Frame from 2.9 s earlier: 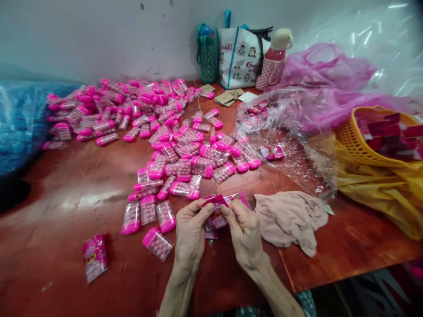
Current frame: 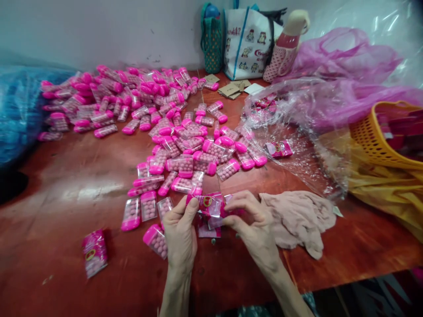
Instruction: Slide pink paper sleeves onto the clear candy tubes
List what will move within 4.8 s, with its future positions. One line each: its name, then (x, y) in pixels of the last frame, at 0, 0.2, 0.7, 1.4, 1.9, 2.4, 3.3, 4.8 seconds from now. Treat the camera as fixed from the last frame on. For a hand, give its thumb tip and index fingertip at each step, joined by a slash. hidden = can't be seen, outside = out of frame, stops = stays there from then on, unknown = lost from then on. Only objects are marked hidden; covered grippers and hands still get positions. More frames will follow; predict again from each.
pink printed sleeve: (209, 206) (205, 205) (209, 203) (134, 241) (168, 191) (159, 199) (144, 185) (154, 179)
clear candy tube with pink cap: (157, 240) (157, 240) (157, 240) (158, 247) (179, 196) (185, 206) (184, 195) (192, 194)
clear candy tube with pink cap: (132, 214) (132, 214) (132, 214) (132, 214) (129, 204) stops
clear candy tube with pink cap: (149, 205) (149, 205) (149, 205) (149, 205) (148, 190) (154, 190) stops
left hand: (198, 200)/(195, 199) (195, 199)/(196, 202) (206, 205)/(208, 200) (126, 231)/(123, 233) (160, 182)/(158, 180) (150, 190)/(151, 189) (159, 180)/(149, 168) (167, 181)/(182, 175)
right hand: (222, 215)/(225, 212) (209, 224)/(215, 214) (216, 210)/(211, 212) (168, 249)/(171, 236) (180, 212)/(180, 192) (194, 207)/(195, 195) (194, 205)/(186, 185) (197, 206)/(198, 186)

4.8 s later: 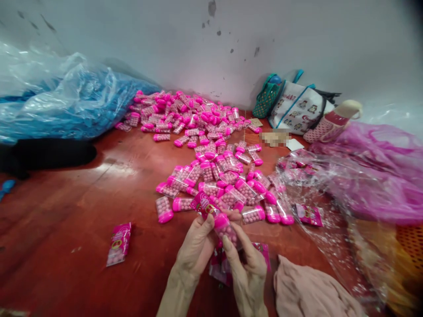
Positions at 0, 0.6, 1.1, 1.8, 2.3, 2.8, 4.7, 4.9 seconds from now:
pink printed sleeve: (204, 206) (209, 204) (213, 206) (223, 211) (247, 210) (252, 211) (249, 216) (243, 213)
clear candy tube with pink cap: (226, 232) (227, 228) (229, 228) (225, 231) (236, 235) (239, 235) (239, 233) (234, 233)
left hand: (215, 213)/(227, 212) (219, 210)/(229, 208) (228, 217)/(233, 216) (233, 220)/(238, 224) (245, 236)/(241, 234) (246, 234)/(240, 239) (233, 225)/(234, 236) (227, 219)/(230, 233)
right hand: (226, 244)/(231, 224) (228, 238)/(231, 223) (226, 239)/(229, 221) (243, 232)/(242, 222) unknown

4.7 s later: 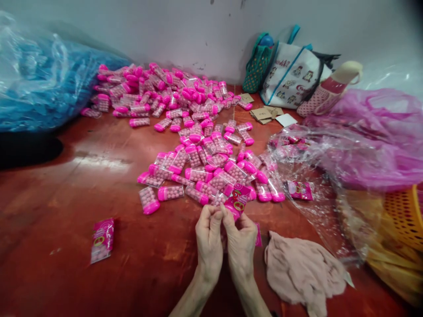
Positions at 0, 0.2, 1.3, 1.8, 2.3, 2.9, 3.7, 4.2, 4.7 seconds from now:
pink printed sleeve: (238, 199) (231, 197) (212, 197) (216, 217) (208, 202) (231, 213) (230, 214) (223, 217) (216, 210)
clear candy tube with pink cap: (227, 217) (222, 218) (229, 226) (232, 236) (254, 224) (250, 222) stops
left hand: (220, 210)/(222, 221) (213, 205)/(218, 218) (219, 205)/(207, 191) (203, 199)/(201, 203) (198, 195)/(194, 193) (223, 205)/(228, 196) (224, 207)/(224, 207) (215, 200)/(214, 204) (209, 198)/(208, 198)
right hand: (223, 210)/(221, 211) (231, 210)/(223, 215) (229, 230)/(225, 211) (236, 239)/(229, 217) (263, 232)/(257, 218) (237, 221)/(230, 220) (236, 218)/(232, 231) (234, 228)/(235, 234) unknown

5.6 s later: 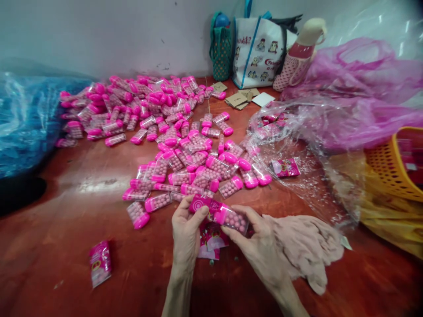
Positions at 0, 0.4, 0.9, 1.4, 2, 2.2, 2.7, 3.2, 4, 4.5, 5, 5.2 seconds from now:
pink printed sleeve: (204, 207) (208, 199) (201, 200) (203, 200) (209, 202) (207, 202) (210, 194) (234, 199) (236, 196) (233, 200) (233, 208) (235, 206)
clear candy tube with pink cap: (232, 219) (234, 215) (228, 220) (229, 218) (231, 224) (230, 219) (214, 220) (227, 226) (218, 219) (220, 222) (226, 227) (224, 230)
left hand: (207, 206)/(199, 198) (213, 205)/(200, 189) (213, 207)/(211, 203) (212, 207)/(215, 204) (221, 211)/(231, 206) (217, 209)/(228, 204) (217, 211)/(223, 212) (233, 223)/(235, 222) (222, 213)/(225, 212) (228, 215)/(226, 210) (237, 225)/(231, 217) (234, 220)/(233, 220)
right hand: (229, 227)/(230, 212) (228, 223)/(234, 207) (225, 225)/(229, 210) (221, 224)/(229, 208) (223, 228)/(220, 228) (222, 225)/(219, 231) (238, 215)/(233, 213) (240, 202)/(232, 213) (240, 200)/(234, 211) (238, 202)/(235, 217) (242, 204)/(240, 225) (242, 205)/(241, 226)

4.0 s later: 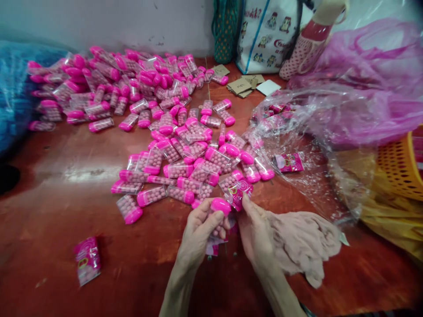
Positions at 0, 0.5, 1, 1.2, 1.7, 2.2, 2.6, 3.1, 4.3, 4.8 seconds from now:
pink printed sleeve: (239, 193) (236, 197) (235, 205) (238, 204) (225, 199) (224, 196) (218, 193) (206, 191) (217, 218) (217, 235)
clear candy tube with pink cap: (219, 217) (220, 219) (226, 224) (225, 227) (236, 230) (230, 224) (223, 221) (211, 221) (251, 217) (246, 221)
left hand: (224, 211)/(226, 209) (230, 213)/(227, 206) (239, 223)/(233, 215) (236, 218)/(234, 217) (221, 216)/(224, 219) (219, 218)/(225, 216) (213, 212)/(219, 211) (202, 210)/(206, 211) (224, 233)/(209, 196) (213, 220)/(210, 201)
right hand: (244, 197)/(237, 208) (241, 199)/(237, 214) (246, 201)/(242, 223) (246, 203)/(243, 224) (234, 223)/(238, 209) (236, 214)/(236, 198) (229, 211)/(227, 191) (209, 231)/(209, 212) (230, 222)/(234, 213) (228, 230)/(230, 219)

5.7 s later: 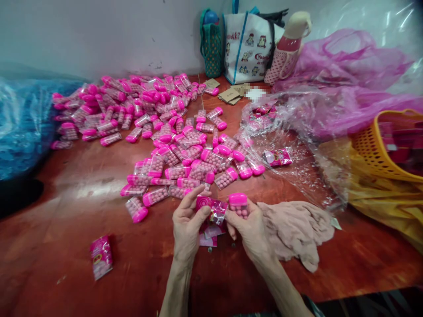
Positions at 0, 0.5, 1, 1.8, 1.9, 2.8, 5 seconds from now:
pink printed sleeve: (211, 210) (206, 213) (204, 210) (208, 200) (209, 201) (210, 205) (196, 195)
clear candy tube with pink cap: (239, 207) (236, 211) (229, 220) (228, 219) (229, 220) (227, 225) (211, 218)
left hand: (209, 206)/(201, 189) (197, 202)/(190, 193) (204, 208)/(199, 198) (219, 210)/(219, 209) (220, 210)/(221, 206) (224, 221)/(228, 208) (208, 206)/(221, 207)
right hand: (224, 210)/(230, 211) (227, 209)/(227, 214) (219, 223)/(216, 223) (212, 224)/(215, 219) (210, 226)/(214, 218) (215, 229)/(225, 239) (208, 224)/(204, 217)

